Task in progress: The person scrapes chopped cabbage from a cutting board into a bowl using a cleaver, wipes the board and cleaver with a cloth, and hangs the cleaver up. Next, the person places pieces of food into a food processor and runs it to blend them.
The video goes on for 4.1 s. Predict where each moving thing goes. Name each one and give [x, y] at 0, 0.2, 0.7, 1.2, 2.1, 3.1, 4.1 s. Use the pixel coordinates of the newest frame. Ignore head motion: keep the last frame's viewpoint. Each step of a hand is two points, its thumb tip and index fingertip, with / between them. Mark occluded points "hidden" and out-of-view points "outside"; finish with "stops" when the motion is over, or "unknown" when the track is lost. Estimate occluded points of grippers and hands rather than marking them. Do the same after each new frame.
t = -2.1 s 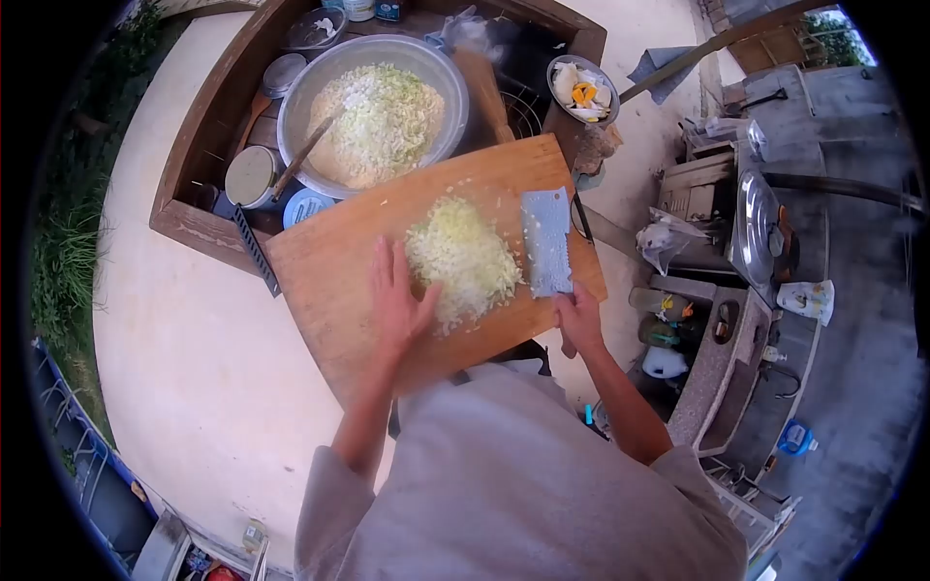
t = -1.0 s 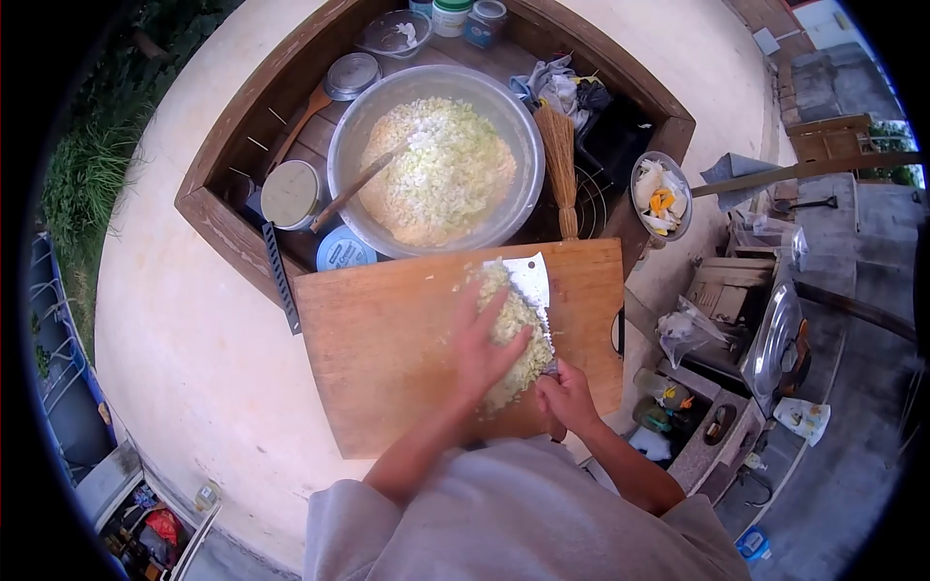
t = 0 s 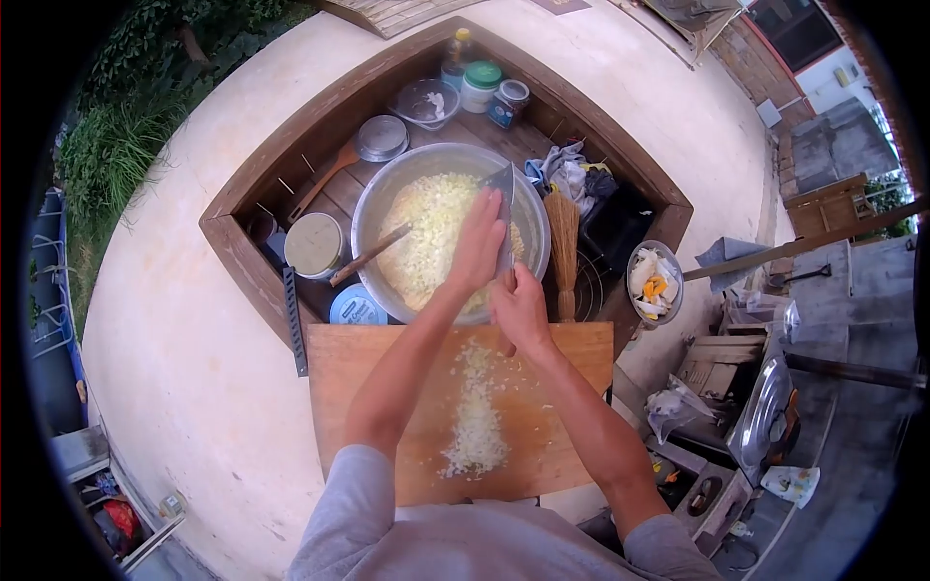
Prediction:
steel cleaver with wooden handle: [503, 240] [506, 254] [543, 380] [580, 434] [510, 421] [491, 258] [545, 306]
left hand: [499, 224]/[496, 193] [483, 198]/[475, 171] [439, 240]/[459, 219] [427, 455]/[425, 424] [492, 438]/[484, 389] [469, 194]/[462, 165] [435, 239]/[453, 224]
right hand: [495, 283]/[505, 289] [507, 297]/[514, 302] [561, 427]/[571, 427] [582, 466]/[581, 467] [467, 458]/[471, 452] [481, 292]/[490, 301] [545, 361]/[548, 358]

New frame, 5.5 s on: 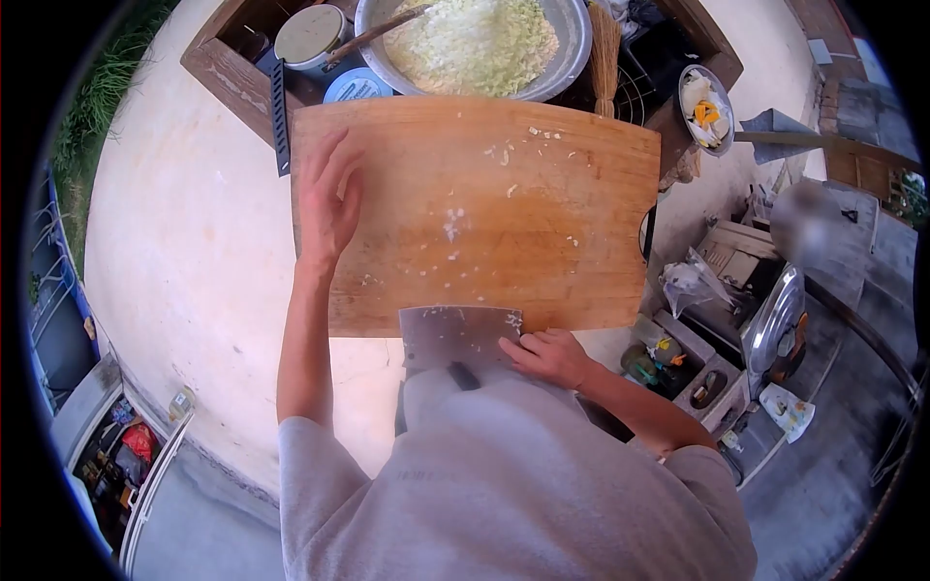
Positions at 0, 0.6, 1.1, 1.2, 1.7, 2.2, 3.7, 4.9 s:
steel cleaver with wooden handle: [472, 340] [512, 101] [510, 44] [519, 39] [535, 55] [587, 252] [465, 128] [514, 61]
left hand: [352, 174]/[360, 151] [346, 256]/[345, 229] [527, 83]/[551, 65] [535, 69]/[548, 49] [515, 54]/[525, 27] [365, 152]/[371, 121] [277, 229]/[270, 200] [338, 259]/[334, 227]
right hand: [519, 361]/[508, 342] [545, 150]/[542, 124] [543, 102]/[563, 84] [545, 105]/[564, 84] [549, 105]/[567, 81] [621, 296]/[619, 263] [492, 192]/[500, 156] [553, 100]/[546, 74]

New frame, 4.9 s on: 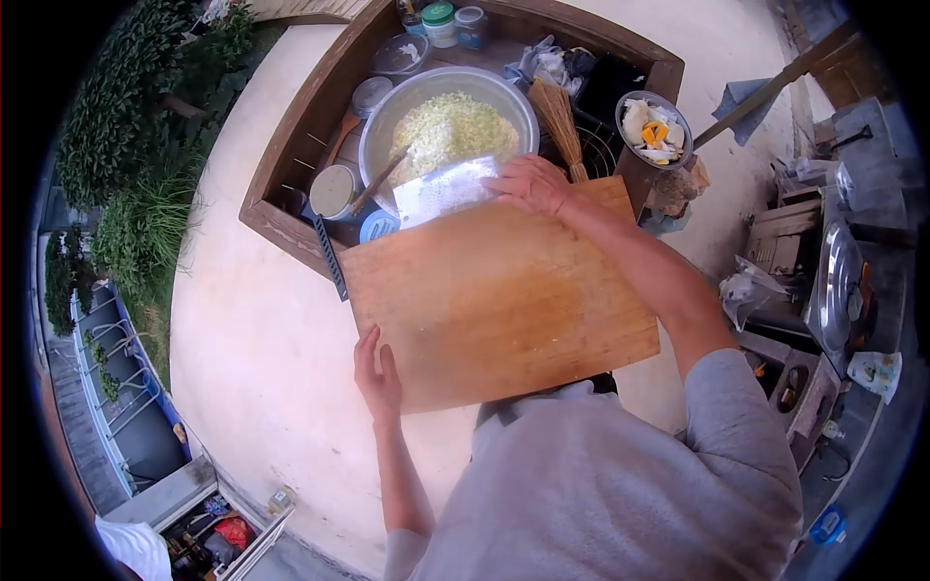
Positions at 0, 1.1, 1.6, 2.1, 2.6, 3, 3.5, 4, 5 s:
steel cleaver with wooden handle: [458, 186] [477, 222] [490, 220] [478, 189] [528, 264] [551, 296] [545, 284] stops
small metal bowl of food pieces: [654, 131] [654, 131] [654, 131] [654, 131] [654, 131] [654, 131] [654, 131] [654, 131] [653, 177]
left hand: [385, 349]/[378, 328] [439, 143]/[435, 128] [471, 238]/[473, 209] [337, 230]/[320, 222] [311, 271]/[312, 269] [314, 241]/[341, 212] [363, 164]/[391, 140] [338, 184]/[378, 156] [548, 360]/[536, 336]
right hand: [503, 198]/[489, 182] [520, 238]/[530, 221] [524, 252]/[536, 237] [514, 238]/[523, 217] [550, 306]/[545, 304] [573, 322]/[563, 334] [364, 225]/[350, 195] [494, 168]/[501, 146] [675, 208]/[675, 203]

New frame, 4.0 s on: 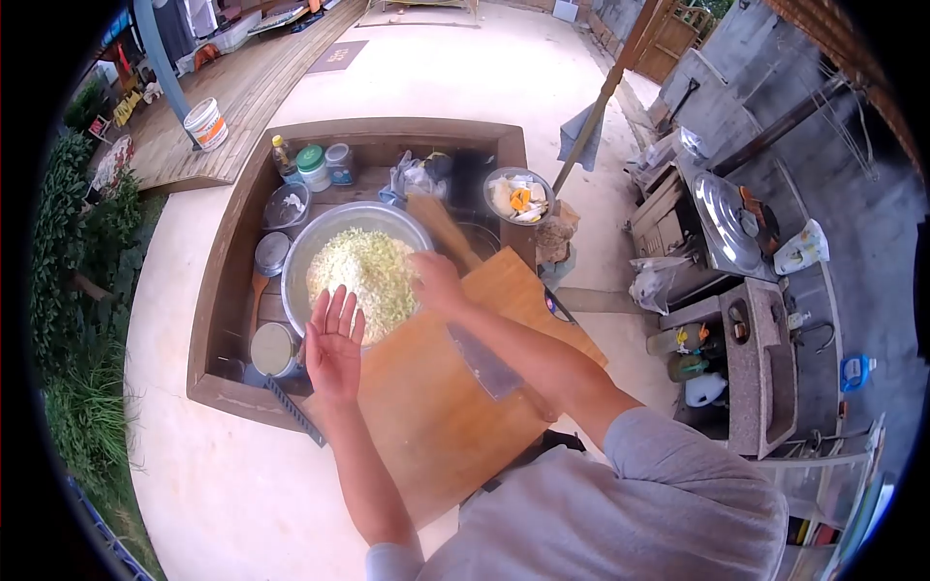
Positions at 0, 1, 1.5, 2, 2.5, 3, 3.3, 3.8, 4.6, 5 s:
small metal bowl of food pieces: [519, 196] [534, 231] [556, 336] [466, 404] [424, 438] [423, 449] stops
large pale piece of bun: hidden [510, 235] [518, 361] [442, 434] [389, 435] [372, 439] [390, 427] [407, 429] stops
small white piece of bun: hidden hidden [424, 384] [424, 384] [424, 384] [413, 402] [420, 388] [433, 405] [433, 392] [444, 422]
left hand: [303, 323]/[326, 292] [526, 400]/[508, 387] [543, 370]/[547, 348] [460, 449]/[461, 420] [406, 456]/[383, 443] [391, 459]/[377, 455] [405, 454]/[387, 450] [415, 449]/[395, 445] [393, 450]/[409, 438] [422, 463]/[411, 456]
right hand: [412, 279]/[411, 259] [560, 246]/[558, 243] [585, 340]/[580, 335] [501, 396]/[497, 390] [463, 431]/[461, 425] [426, 419]/[405, 416] [431, 413]/[409, 397] [432, 415]/[419, 414] [433, 383]/[427, 399] [445, 401]/[437, 383]

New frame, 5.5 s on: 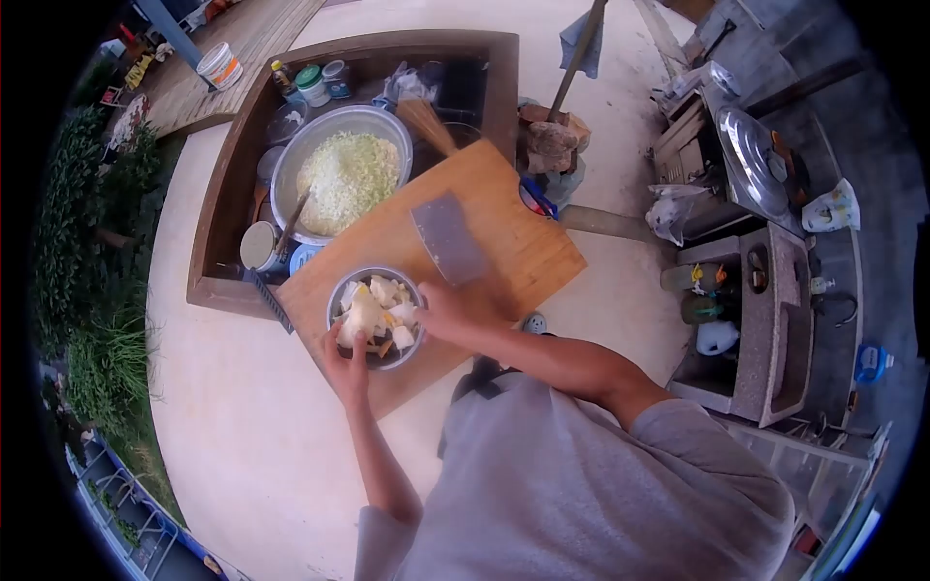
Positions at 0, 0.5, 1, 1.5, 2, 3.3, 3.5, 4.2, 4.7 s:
small metal bowl of food pieces: [376, 318] [653, 347] [741, 459] [736, 481] [755, 458] [769, 438] stops
large pale piece of bun: [359, 320] [695, 453] stops
left hand: [359, 333]/[344, 321] [625, 345]/[620, 320] [750, 428]/[757, 412] [780, 441]/[783, 440] [804, 412]/[804, 412] [827, 433]/[837, 437] [827, 432]/[833, 437] [807, 450]/[803, 460] [799, 451]/[796, 458]
right hand: [418, 311]/[420, 305] [660, 371]/[662, 362] [728, 481]/[728, 477] [722, 496]/[721, 497] [747, 468]/[745, 470] [768, 436]/[764, 439] [770, 436]/[766, 439] [768, 433]/[764, 436] [763, 428]/[758, 431]

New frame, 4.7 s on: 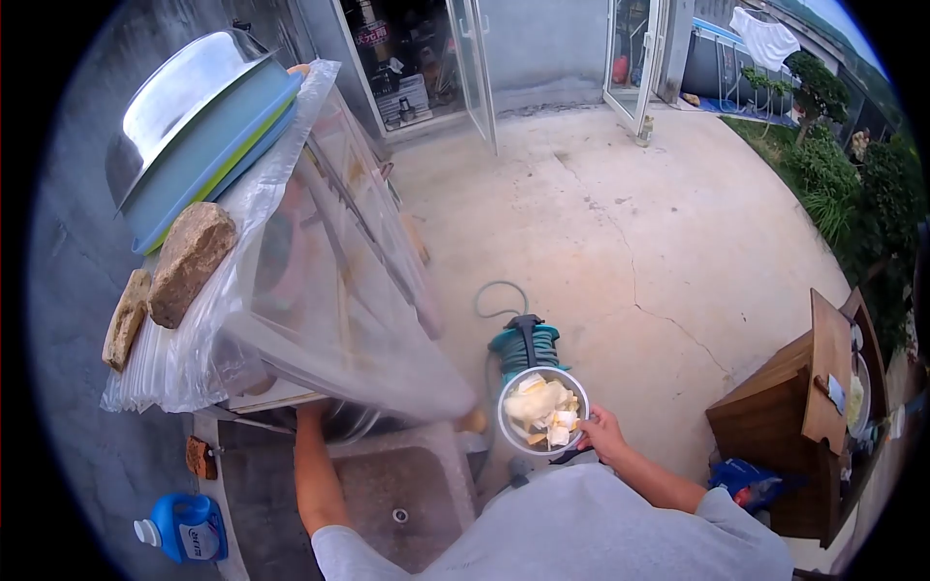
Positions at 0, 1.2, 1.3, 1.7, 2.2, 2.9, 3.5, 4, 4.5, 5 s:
small metal bowl of food pieces: [543, 411] [536, 409] [538, 409] [533, 405] [638, 390] [776, 351] [830, 300] [830, 302] [831, 320] [832, 321]
brown cloth: hidden [276, 423] [255, 428] [248, 478] [575, 406] [740, 352] [809, 316] [849, 357] [843, 383] [870, 376]
left hand: [336, 385]/[328, 372] [265, 440]/[255, 423] [237, 447]/[228, 425] [246, 503]/[229, 455] [561, 372]/[582, 383] [761, 357]/[758, 354] [823, 302]/[822, 304] [819, 307]/[820, 306] [826, 319]/[823, 322] [829, 318]/[826, 319]
right hand: [578, 423]/[578, 416] [571, 418]/[571, 411] [572, 418]/[572, 411] [574, 414]/[573, 409] [670, 414]/[668, 409] [797, 378]/[789, 373] [810, 317]/[808, 313] [854, 370]/[856, 361] [841, 383]/[843, 380] [871, 375]/[874, 374]

